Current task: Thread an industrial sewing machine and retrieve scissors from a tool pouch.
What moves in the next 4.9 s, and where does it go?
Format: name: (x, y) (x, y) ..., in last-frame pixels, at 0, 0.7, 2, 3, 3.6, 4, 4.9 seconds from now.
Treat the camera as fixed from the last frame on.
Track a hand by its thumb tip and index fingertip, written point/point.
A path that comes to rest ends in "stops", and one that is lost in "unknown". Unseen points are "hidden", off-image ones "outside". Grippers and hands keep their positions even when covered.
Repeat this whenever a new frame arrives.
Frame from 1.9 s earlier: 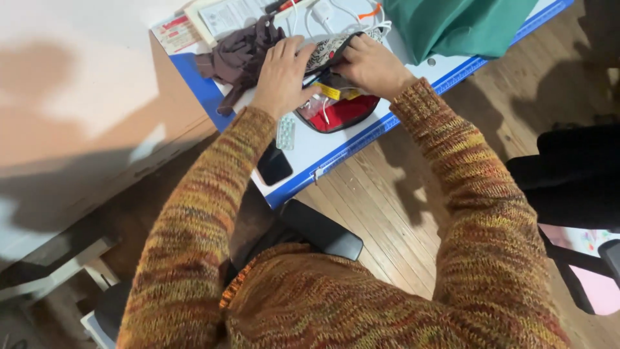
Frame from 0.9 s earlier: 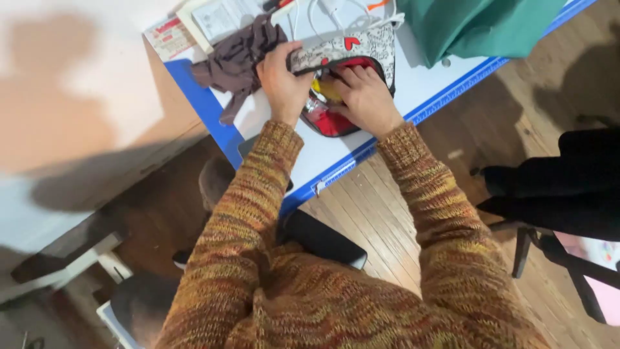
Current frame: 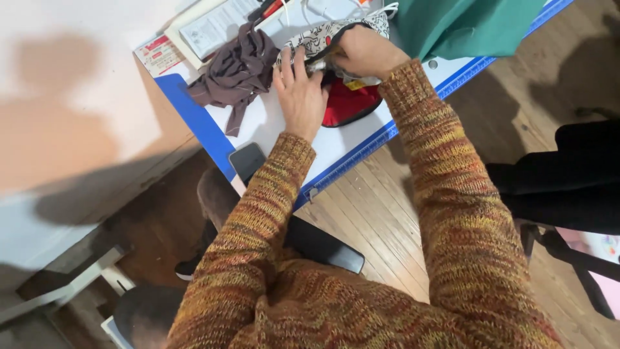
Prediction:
patterned tool pouch with red lining: (337, 66) (331, 76) (318, 98) (297, 128) (297, 128) hidden hidden
black-handled scissors: hidden hidden hidden (309, 191) (135, 346) outside outside
left hand: (326, 87)/(320, 74) (314, 97)/(304, 80) (324, 115)/(309, 117) (282, 164)/(274, 162) outside outside outside
right hand: (334, 58)/(333, 49) (328, 97)/(333, 89) (334, 122)/(327, 114) (363, 147)/(338, 165) (104, 295)/(117, 319) outside outside

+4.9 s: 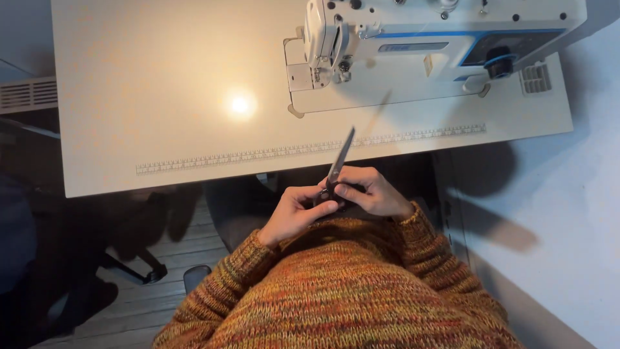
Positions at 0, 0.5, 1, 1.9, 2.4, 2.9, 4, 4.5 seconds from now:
black-handled scissors: (335, 173) (372, 170) (389, 163) (385, 162) (374, 148) (411, 112) (438, 127) (274, 154)
left hand: (333, 209)/(339, 201) (288, 120)/(294, 120) (283, 4)/(306, 26) unknown
right hand: (336, 194)/(324, 186) (363, 177)/(353, 182) (385, 167)/(376, 177) (379, 165)/(369, 174) (363, 156)/(358, 147) (394, 129)/(403, 99) (421, 119)/(424, 116) (490, 53)/(482, 39)

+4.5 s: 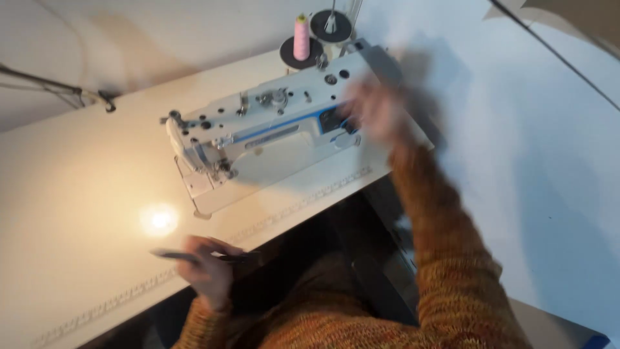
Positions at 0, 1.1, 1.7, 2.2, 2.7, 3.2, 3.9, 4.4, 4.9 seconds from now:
black-handled scissors: (196, 257) (162, 246) (166, 239) (163, 248) (165, 248) (164, 244) (158, 255) (184, 244) (309, 167)
left hand: (198, 242)/(219, 245) (142, 232)/(170, 236) (144, 228)/(170, 231) (143, 237)/(171, 239) (144, 236)/(171, 239) (144, 232)/(170, 236) (137, 240)/(165, 242) (176, 232)/(199, 234) (258, 178)/(265, 170)
right hand: (350, 112)/(339, 104) (384, 45)/(380, 44) (398, 30)/(391, 23) (390, 43)/(384, 47) (388, 45)/(379, 47) (389, 45)/(381, 49) (379, 38)/(365, 40) (288, 218)/(287, 208) (296, 185)/(290, 181)

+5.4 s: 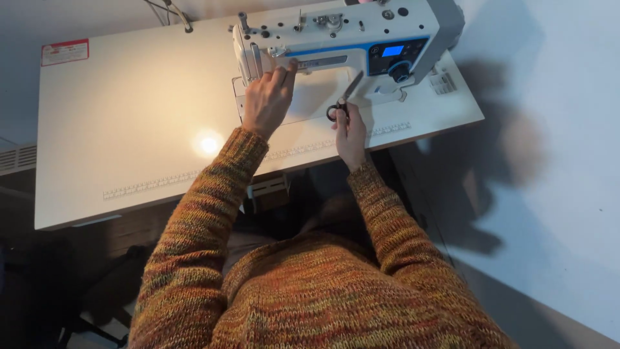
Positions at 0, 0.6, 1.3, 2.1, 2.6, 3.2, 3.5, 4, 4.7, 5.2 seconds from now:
black-handled scissors: (346, 97) (327, 95) (322, 82) (350, 98) (353, 97) (352, 92) (351, 87) (363, 76) (368, 79) (360, 83)
pink sewing thread: hidden (315, 51) (328, 57) (344, 62) (344, 61) (344, 59) (343, 58) (354, 50) (355, 55) (349, 57)
left hand: (286, 77)/(292, 61) (300, 80)/(297, 77) (318, 102)/(318, 90) (254, 227)/(245, 217) (263, 227)/(256, 217) (264, 233)/(258, 223) (263, 237)/(257, 228) (261, 245)/(255, 236) (251, 236)/(246, 228) (260, 236)/(254, 228)
right hand: (340, 114)/(339, 105) (329, 110)/(328, 106) (324, 103)/(327, 93) (343, 119)/(343, 110) (346, 115)/(346, 107) (345, 110)/(344, 101) (344, 105)/(343, 98) (353, 96)/(350, 90) (359, 94)/(356, 87) (353, 97)/(351, 91)

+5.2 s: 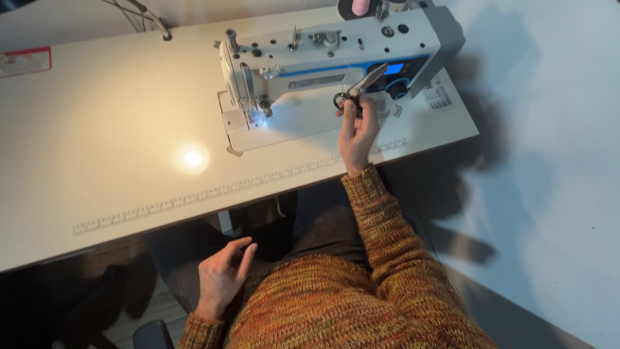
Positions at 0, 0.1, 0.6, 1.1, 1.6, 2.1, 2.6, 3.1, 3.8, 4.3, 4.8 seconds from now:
black-handled scissors: (356, 90) (352, 95) (352, 94) (339, 100) (337, 103) (338, 106) (349, 100) (347, 98) (347, 98) (364, 93) (363, 101)
left hand: (253, 247)/(247, 239) (253, 248)/(247, 240) (253, 248)/(248, 241) (256, 246)/(252, 241) (254, 242)/(249, 238) (255, 242)/(250, 238) (257, 236)/(253, 231) (317, 107)/(323, 80) (323, 118)/(323, 95) (308, 166)/(305, 158) (303, 177)/(300, 173)
right hand: (349, 104)/(347, 98) (345, 105)/(344, 97) (342, 105)/(339, 98) (331, 109)/(332, 97) (331, 111)/(332, 98) (329, 112)/(328, 106) (337, 108)/(336, 94) (336, 109)/(334, 101) (341, 113)/(338, 105) (349, 102)/(350, 86) (344, 108)/(345, 98)

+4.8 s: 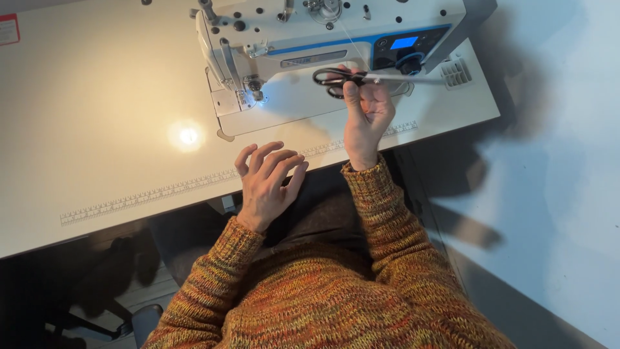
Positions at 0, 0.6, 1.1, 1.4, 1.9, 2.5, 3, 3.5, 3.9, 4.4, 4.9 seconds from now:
black-handled scissors: (371, 79) (380, 90) (379, 88) (385, 90) (391, 91) (394, 92) (396, 94) (399, 97) (404, 96) (415, 98) (402, 106)
left hand: (302, 165)/(299, 161) (310, 211)/(305, 206) (305, 218)/(297, 216) stops
right hand: (348, 87)/(350, 75) (353, 91)/(360, 78) (354, 92)/(362, 81) (361, 91)/(371, 80) (368, 89)/(379, 79) (372, 90)/(384, 81) (374, 89)/(384, 84) (376, 91)/(388, 85) (379, 91)/(391, 84) (388, 93)/(400, 89) (383, 101)/(397, 92)

